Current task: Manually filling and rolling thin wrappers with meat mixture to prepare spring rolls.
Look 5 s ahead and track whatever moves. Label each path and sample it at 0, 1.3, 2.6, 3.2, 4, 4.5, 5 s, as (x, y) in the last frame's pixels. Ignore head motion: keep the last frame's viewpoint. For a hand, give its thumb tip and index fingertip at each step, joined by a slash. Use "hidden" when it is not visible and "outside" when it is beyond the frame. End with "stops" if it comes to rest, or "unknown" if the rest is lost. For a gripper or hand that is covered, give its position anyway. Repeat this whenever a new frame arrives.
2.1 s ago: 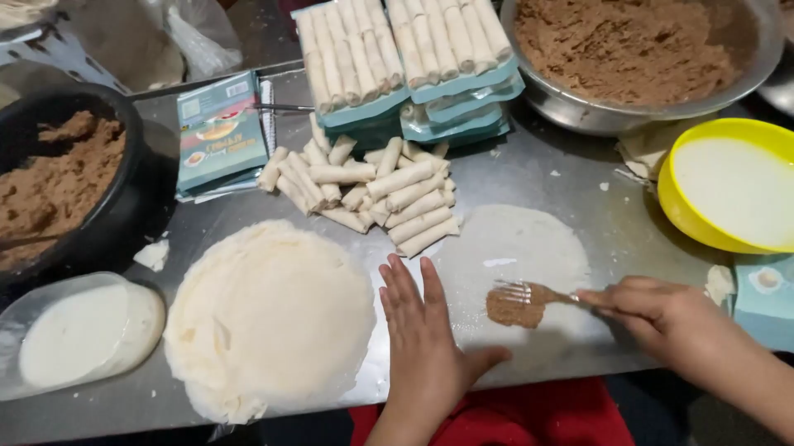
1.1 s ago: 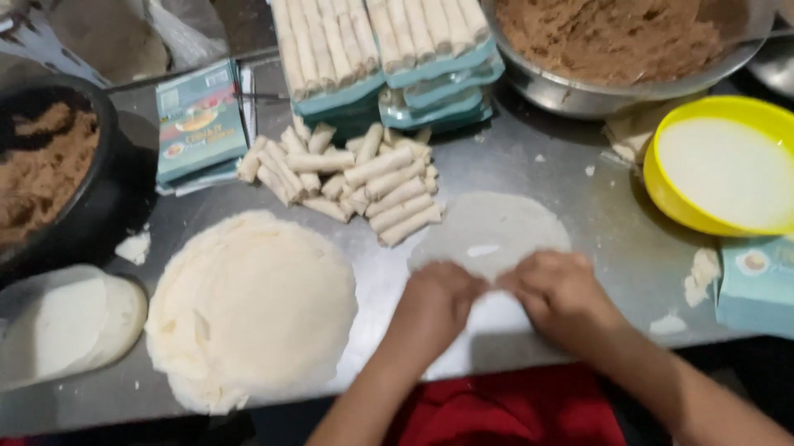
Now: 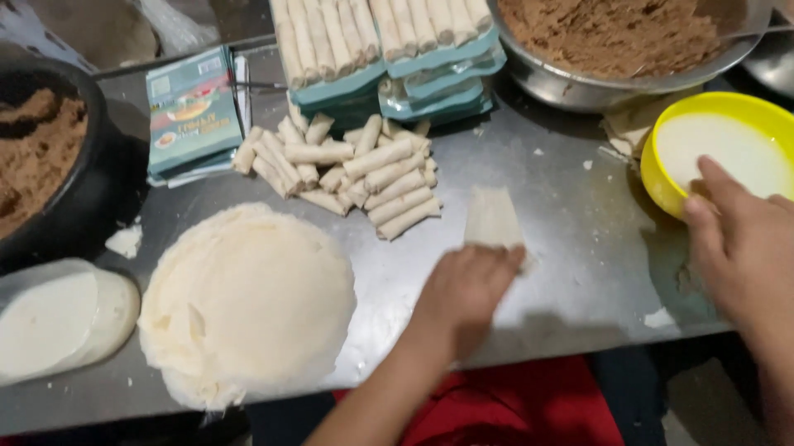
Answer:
metal fork: (732, 36) (732, 36) (732, 36) (732, 36) (732, 36) outside (592, 215)
thin wrapper made into a spring roll: (496, 238) (511, 272) (504, 255) (358, 146) stops
thin wrapper made into a spring roll: hidden hidden hidden (248, 295) (509, 259) stops
left hand: (500, 279)/(519, 250) (479, 301)/(495, 293) (489, 255)/(495, 242) (335, 310)/(337, 293) (524, 314)/(499, 244) (523, 327)/(494, 238) (529, 331)/(462, 232)
right hand: (691, 202)/(700, 161) (531, 297)/(515, 277) (525, 276)/(523, 258) (514, 270)/(516, 244) (593, 198)/(585, 166) (710, 23)/(734, 2) (673, 206)/(630, 204)

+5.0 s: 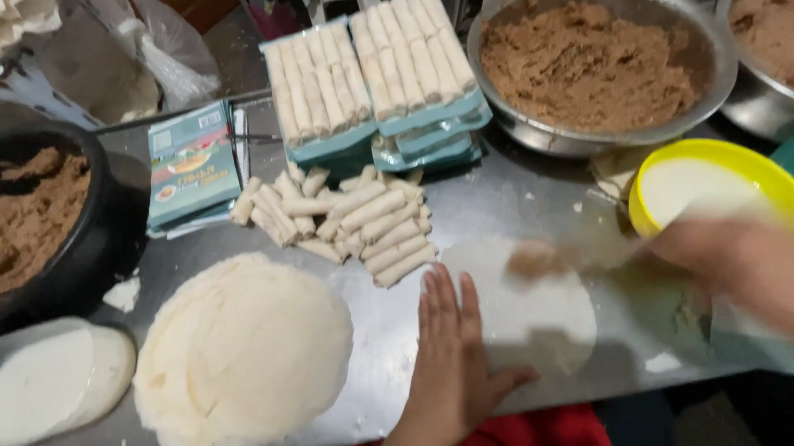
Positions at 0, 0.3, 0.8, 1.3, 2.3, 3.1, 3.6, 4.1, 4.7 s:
metal fork: (589, 261) (539, 332) (600, 251) (693, 128) stops
thin wrapper made into a spring roll: (515, 305) (515, 305) (515, 305) (505, 299) (503, 279) (507, 344) (503, 335) (506, 327) (498, 302)
left hand: (534, 377)/(462, 278) (511, 372)/(422, 287) (513, 385)/(446, 293) (465, 326)/(461, 332) (494, 343)/(512, 305) (518, 412)/(531, 372) (478, 360)/(491, 350) (491, 356)/(492, 351) (479, 306)/(486, 301)
right hand: (668, 249)/(626, 245) (650, 352)/(585, 327) (644, 236)/(648, 256) (547, 355)/(530, 307) (552, 340)/(508, 301) (501, 302)/(480, 265) (535, 369)/(527, 352) (513, 356)/(503, 336) (516, 306)/(518, 299)

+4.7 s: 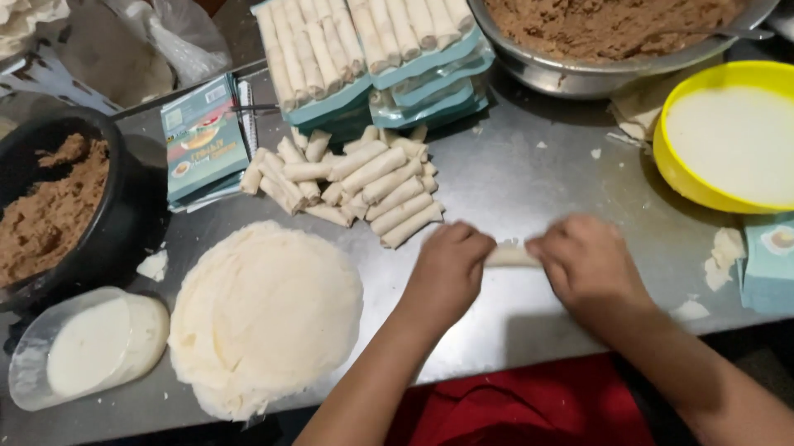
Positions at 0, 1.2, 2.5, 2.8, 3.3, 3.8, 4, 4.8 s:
thin wrapper made into a spring roll: (511, 255) (388, 136) (375, 143) stops
small bunch of thin wrappers: hidden hidden (526, 274) (531, 283) (519, 297) (517, 312) (517, 315) (514, 335)
left hand: (491, 260)/(499, 255) (376, 166)/(369, 155) (481, 301)/(467, 295) (499, 317)/(490, 317) (467, 342)/(469, 334) (488, 331)/(475, 326) (452, 317)/(435, 325) (512, 311)/(483, 318)
right hand: (531, 258)/(533, 251) (532, 265)/(531, 232) (505, 331)/(508, 276) (503, 360)/(506, 288) (498, 370)/(486, 308) (548, 306)/(526, 295) (563, 323)/(549, 314) (520, 327)/(514, 322)

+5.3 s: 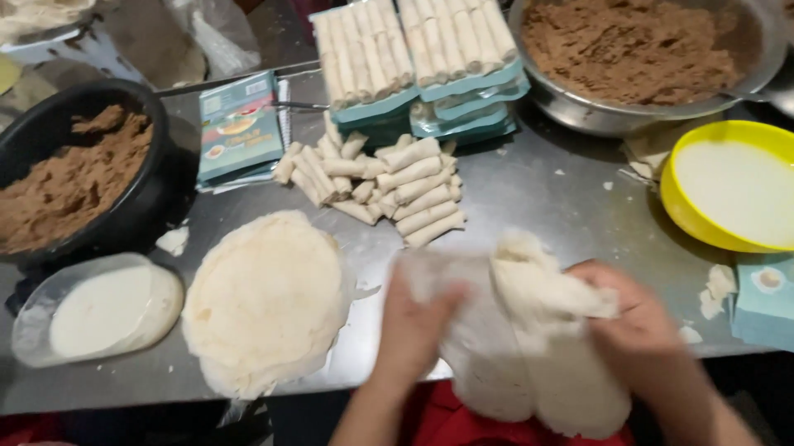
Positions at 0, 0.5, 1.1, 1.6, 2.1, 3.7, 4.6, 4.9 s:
metal fork: (732, 94) (732, 94) (732, 94) (683, 88) hidden hidden (625, 88) (625, 88)
small bunch of thin wrappers: (558, 328) (527, 200) (350, 209) stops
thin wrapper made into a spring roll: (469, 328) (318, 335) (513, 263) (517, 259) (517, 259) (517, 259) (507, 251) (504, 239)
left hand: (467, 292)/(457, 269) (314, 308)/(278, 299) (483, 266)/(497, 225) (530, 321)/(505, 246) (530, 317)/(484, 236) (504, 344)/(499, 290) (480, 293)/(479, 293) (486, 271)/(493, 274)
right hand: (571, 323)/(551, 304) (559, 260)/(552, 239) (564, 274)/(551, 247) (686, 99)/(721, 81) unknown

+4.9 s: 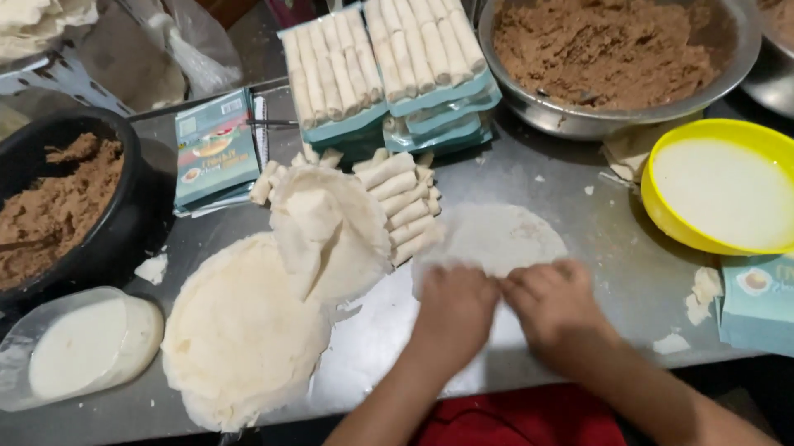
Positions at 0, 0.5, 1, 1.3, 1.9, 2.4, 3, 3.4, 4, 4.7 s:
thin wrapper made into a spring roll: (490, 254) (498, 254) (492, 260) (500, 270) (509, 321) (505, 310) (504, 295) (509, 290) (513, 261) (508, 263)
left hand: (473, 289)/(480, 291) (459, 309)/(477, 273) (497, 331)/(514, 297) (511, 318)/(521, 310) (515, 407)/(515, 353) (500, 352)/(505, 342) (484, 338)/(503, 301) (484, 291)/(496, 275) (497, 278)/(510, 240) (526, 242)/(521, 215)
right hand: (521, 293)/(507, 277) (538, 299)/(512, 268) (571, 282)/(560, 222) (668, 251)/(670, 222) (528, 328)/(511, 263) (519, 357)/(512, 327) (521, 315)/(516, 298) (523, 294)/(520, 284) (563, 277)/(536, 224) (601, 287)/(569, 254)

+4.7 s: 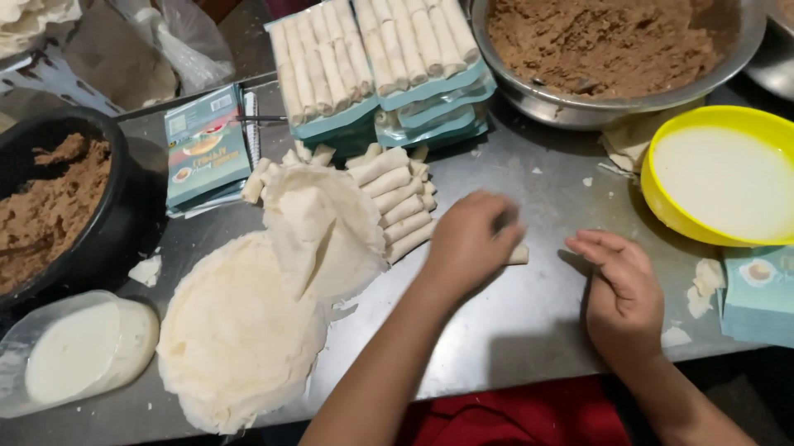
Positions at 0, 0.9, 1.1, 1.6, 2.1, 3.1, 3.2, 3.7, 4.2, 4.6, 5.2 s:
small bunch of thin wrappers: (324, 229) (331, 247) (462, 353) (557, 273) (509, 307) (469, 300) (467, 300) (488, 306) (505, 334) (516, 326) (578, 261)
left hand: (527, 232)/(521, 204) (312, 230)/(318, 236) (450, 355)/(455, 341) (502, 332)/(486, 293) (453, 241)/(446, 234) (511, 318)/(510, 317) (517, 320)/(516, 319) (469, 309)/(463, 308) (500, 316)/(488, 320) (514, 315)/(505, 289) (327, 279)/(321, 319)
right hand: (604, 277)/(571, 244) (523, 311)/(525, 256) (499, 378)/(505, 257) (533, 287)/(531, 252) (586, 311)/(592, 311) (517, 339)/(516, 303) (525, 328)/(519, 304) (564, 313)/(554, 289) (559, 311)/(538, 309) (557, 302)/(546, 308) (625, 234)/(604, 229)

